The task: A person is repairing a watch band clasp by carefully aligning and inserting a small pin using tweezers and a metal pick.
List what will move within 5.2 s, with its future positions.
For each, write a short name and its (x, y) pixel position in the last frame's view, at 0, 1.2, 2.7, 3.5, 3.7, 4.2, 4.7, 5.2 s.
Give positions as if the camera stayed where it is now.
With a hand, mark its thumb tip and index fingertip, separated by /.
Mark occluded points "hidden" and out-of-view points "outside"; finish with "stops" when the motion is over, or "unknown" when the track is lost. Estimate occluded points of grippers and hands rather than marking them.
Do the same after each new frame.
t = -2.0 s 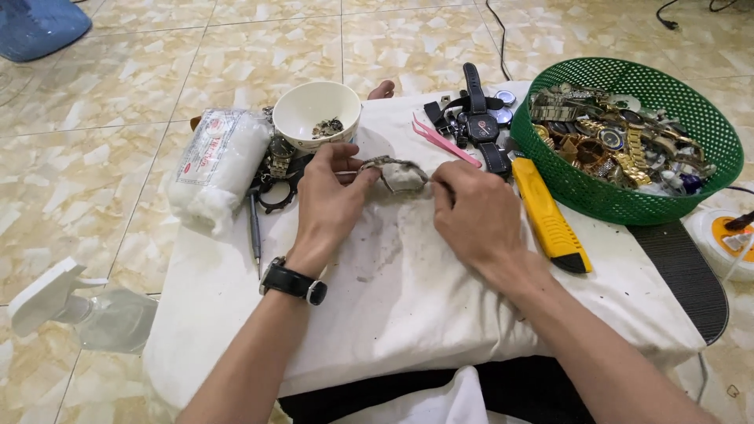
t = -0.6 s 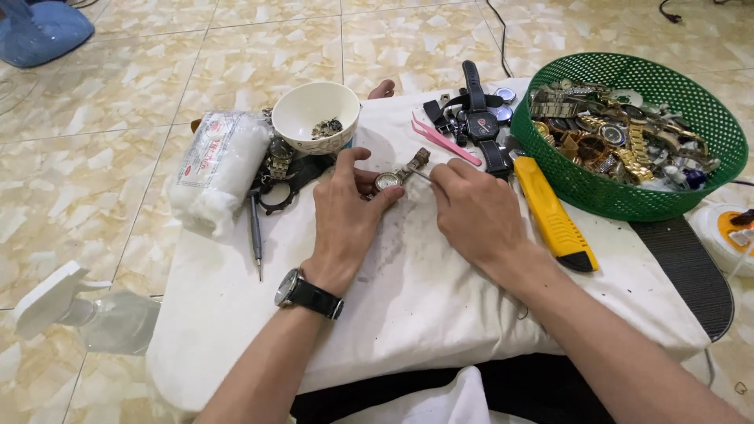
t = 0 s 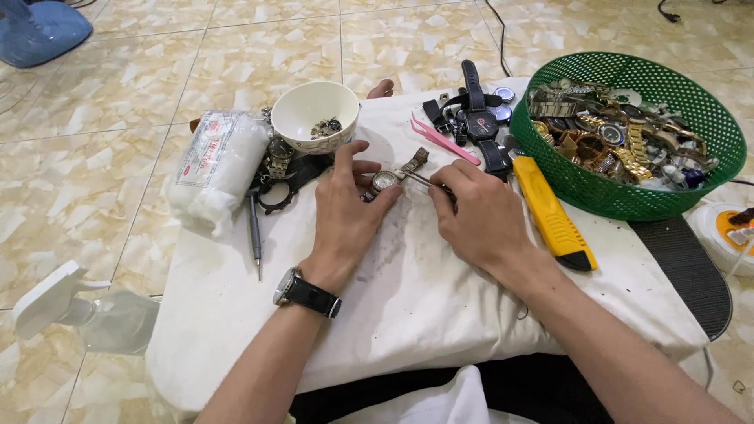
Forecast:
curved metal tweezers: (424, 181) (423, 184) (421, 184) (421, 181) (429, 172) (421, 179) (429, 166) (427, 169)
left hand: (398, 190)/(366, 146) (399, 190)/(367, 147) (397, 185)/(368, 159) (397, 185)/(370, 164) (397, 185)/(370, 165) (393, 189)/(368, 160) (385, 174)/(364, 143) (389, 170)/(370, 140)
right hand: (433, 191)/(435, 186) (436, 191)/(434, 185) (431, 194)/(433, 192) (431, 190)/(432, 189) (438, 179)/(442, 178) (430, 186)/(431, 182) (437, 175)/(437, 169) (434, 178)/(433, 170)

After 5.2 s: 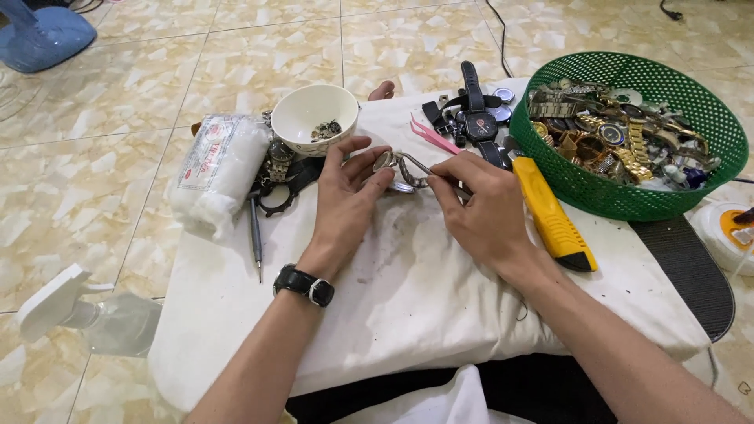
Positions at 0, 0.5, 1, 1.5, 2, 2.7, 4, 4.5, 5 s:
silver metal-band wristwatch: (396, 168) (397, 174) (397, 177) (398, 180) (401, 181) (403, 182) (394, 171) (393, 166) (387, 171)
curved metal tweezers: (426, 170) (429, 173) (428, 170) (425, 174) (428, 167) (425, 171) (427, 168) (418, 174) (408, 177)
left hand: (389, 172)/(370, 142) (393, 171)/(375, 145) (391, 168)/(371, 145) (388, 166)/(369, 148) (386, 165)/(369, 149) (385, 167)/(365, 151) (377, 156)/(377, 155) (379, 162)/(375, 153) (371, 155)/(382, 157)
right hand: (433, 179)/(433, 171) (436, 183)/(435, 175) (435, 180)/(435, 173) (431, 184)/(431, 176) (434, 176)/(436, 169) (433, 181)/(433, 174) (434, 178)/(432, 173) (427, 186)/(427, 182) (423, 190)/(423, 183)

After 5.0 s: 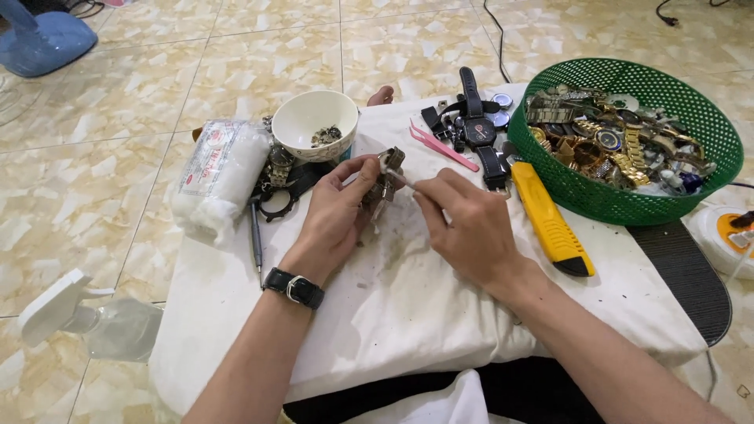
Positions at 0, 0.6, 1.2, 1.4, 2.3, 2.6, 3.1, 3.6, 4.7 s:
silver metal-band wristwatch: (386, 177) (381, 175) (386, 186) (382, 181) (361, 174) (365, 182) (367, 183) (371, 179) (373, 173)
curved metal tweezers: (408, 183) (416, 183) (421, 180) (420, 179) (398, 200) (394, 201) (405, 185) stops
left hand: (371, 161)/(381, 162) (369, 169)/(369, 159) (380, 171)/(385, 158) (371, 165)/(387, 158) (322, 134)/(389, 158) (376, 160)/(391, 158) (370, 183)/(387, 162) (378, 197)/(390, 163) (373, 211)/(392, 151)
right hand: (422, 195)/(422, 188) (423, 192)/(423, 184) (426, 191)/(426, 181) (426, 189)/(428, 180) (411, 209)/(409, 202) (406, 215)/(405, 208) (415, 202)/(418, 198) (416, 201)/(418, 198) (420, 197)/(419, 192)

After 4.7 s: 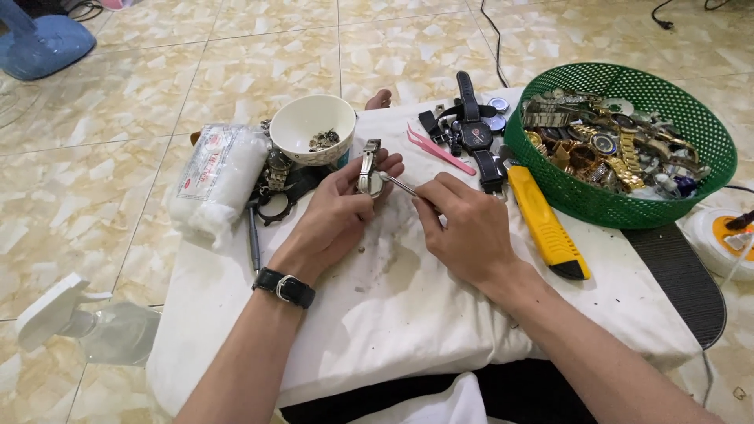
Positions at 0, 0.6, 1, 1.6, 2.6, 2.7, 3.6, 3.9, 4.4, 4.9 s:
silver metal-band wristwatch: (370, 175) (373, 180) (377, 182) (376, 185) (365, 181) (366, 182) (369, 196) (363, 197) (360, 196) (366, 192)
curved metal tweezers: (404, 187) (404, 187) (402, 189) (402, 191) (400, 192) (394, 195) (392, 212) (393, 205) (394, 200) (398, 189)
left hand: (370, 214)/(389, 154) (375, 220)/(390, 158) (387, 187)/(396, 164) (389, 207)/(399, 170) (360, 206)/(379, 151) (359, 204)/(381, 153) (343, 150)/(378, 153) (327, 144)/(367, 149) (351, 155)/(362, 147) (356, 162)/(384, 159)
right hand: (417, 200)/(416, 195) (416, 203)/(416, 198) (414, 202)/(416, 197) (414, 203)/(413, 194) (413, 206)/(411, 197) (411, 210)/(407, 197) (404, 223)/(404, 218) (409, 219)/(409, 214) (412, 213)/(410, 209) (413, 205)/(411, 197)

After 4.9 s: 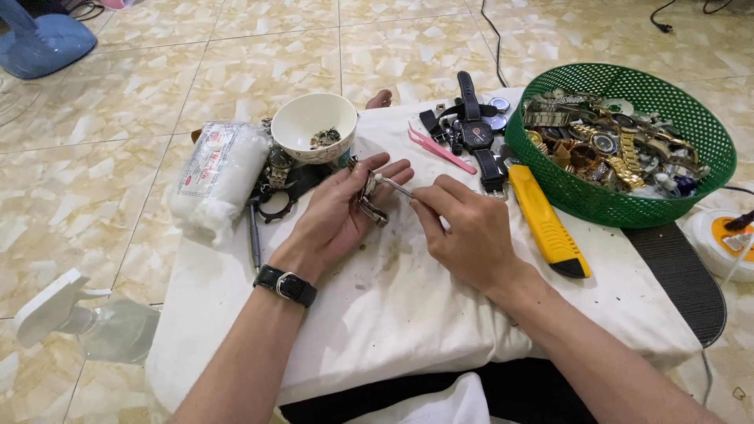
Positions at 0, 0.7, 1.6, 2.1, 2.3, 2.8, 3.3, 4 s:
silver metal-band wristwatch: (368, 192) (367, 192) (365, 191) (377, 182) (377, 178) (371, 172) (377, 168) (370, 172)
curved metal tweezers: (401, 188) (395, 194) (402, 187) (412, 179) (414, 178) (415, 176) (416, 176) (408, 178)
left hand: (358, 161)/(386, 159) (354, 150)/(370, 159) (357, 149)/(376, 165) (370, 156)/(384, 157) (370, 164)/(377, 150) (355, 151)/(366, 158) (372, 159)/(376, 154) (363, 150)/(375, 169)
right hand: (415, 205)/(413, 196) (412, 210)/(406, 198) (414, 201)/(414, 192) (422, 192)/(424, 184) (424, 190)/(426, 182) (425, 190)/(426, 182) (425, 188)/(426, 180) (418, 192)/(423, 185)

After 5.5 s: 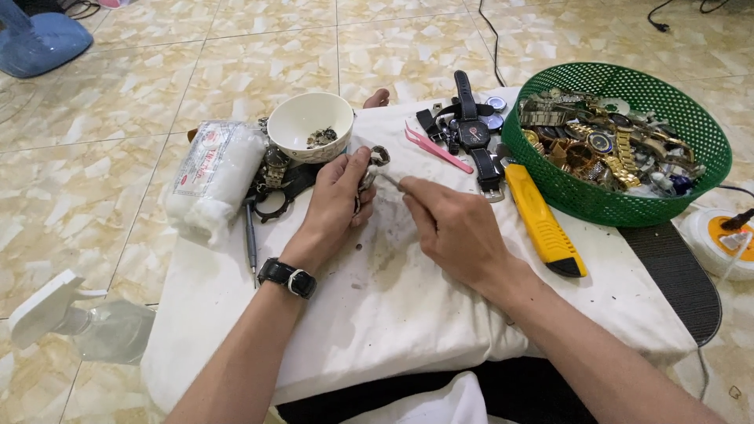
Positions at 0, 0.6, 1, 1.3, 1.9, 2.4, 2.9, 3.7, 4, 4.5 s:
curved metal tweezers: (392, 181) (391, 190) (411, 173) (401, 180) (397, 184) (395, 186) stops
left hand: (364, 148)/(370, 171) (364, 149)/(380, 179) (359, 152)/(378, 173) (359, 153)/(376, 181) (351, 147)/(373, 192) (357, 147)/(369, 182) stops
right hand: (404, 203)/(398, 187) (405, 205)/(400, 190) (418, 189)/(414, 174) (412, 197)/(408, 181) (412, 202)/(407, 187) (408, 202)/(405, 188) (409, 202)/(405, 188) (414, 206)/(400, 183) stops

